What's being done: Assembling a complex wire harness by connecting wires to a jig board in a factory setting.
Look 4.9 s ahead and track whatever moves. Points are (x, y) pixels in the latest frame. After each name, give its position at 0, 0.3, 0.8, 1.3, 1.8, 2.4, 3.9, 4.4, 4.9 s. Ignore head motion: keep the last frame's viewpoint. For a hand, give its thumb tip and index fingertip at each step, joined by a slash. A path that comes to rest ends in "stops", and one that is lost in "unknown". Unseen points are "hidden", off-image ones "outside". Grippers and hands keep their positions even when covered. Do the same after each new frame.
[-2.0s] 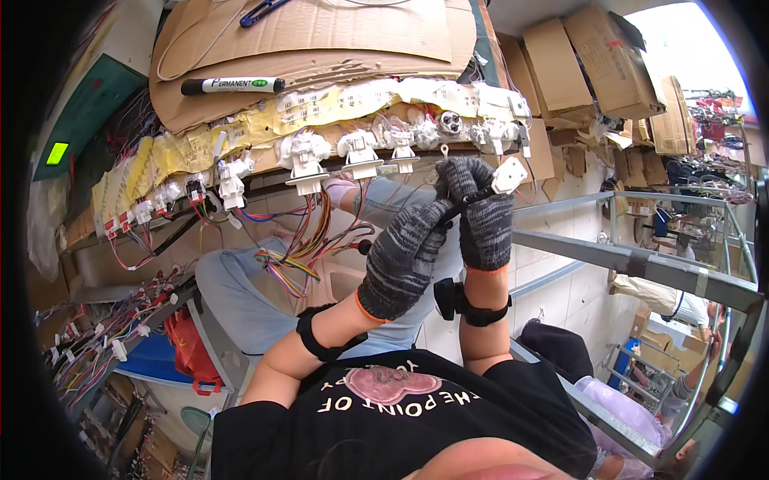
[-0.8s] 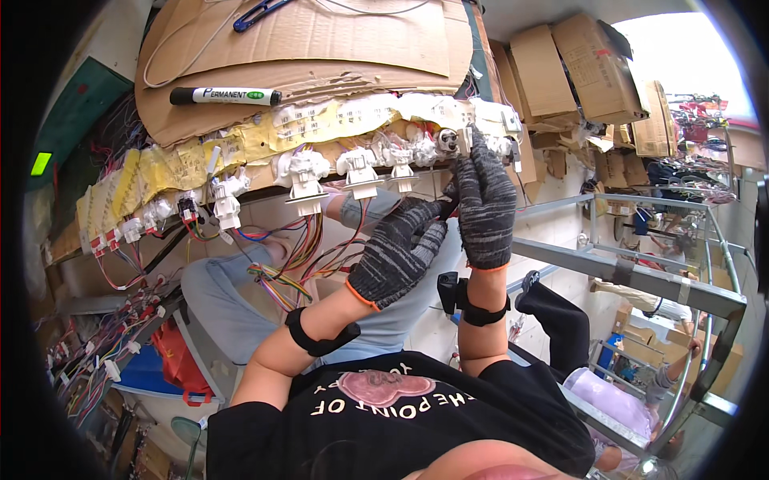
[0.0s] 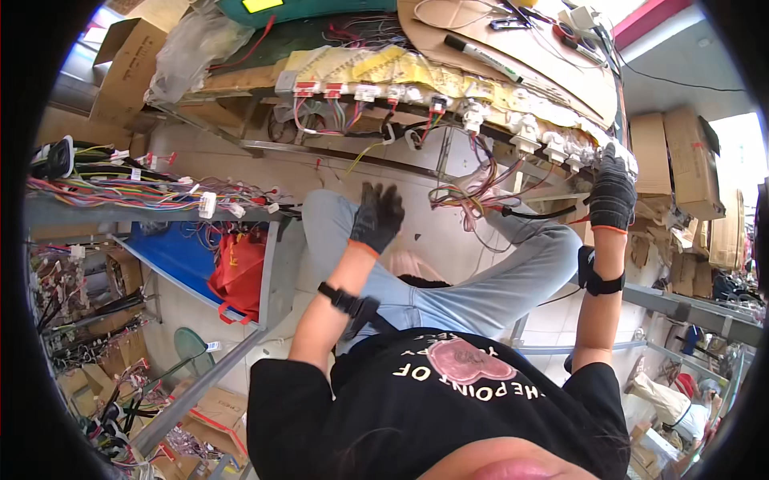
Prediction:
thin yellow-green wire with metal terminal: (359, 157) (355, 149) (406, 124) hidden hidden hidden hidden hidden hidden
left hand: (372, 184)/(389, 190) (337, 156)/(348, 151) (412, 135)/(407, 132) (415, 134)/(402, 116) (348, 156)/(320, 146) (340, 115)/(340, 106) (361, 115)/(359, 109) (364, 117)/(366, 108) (372, 115)/(370, 106)

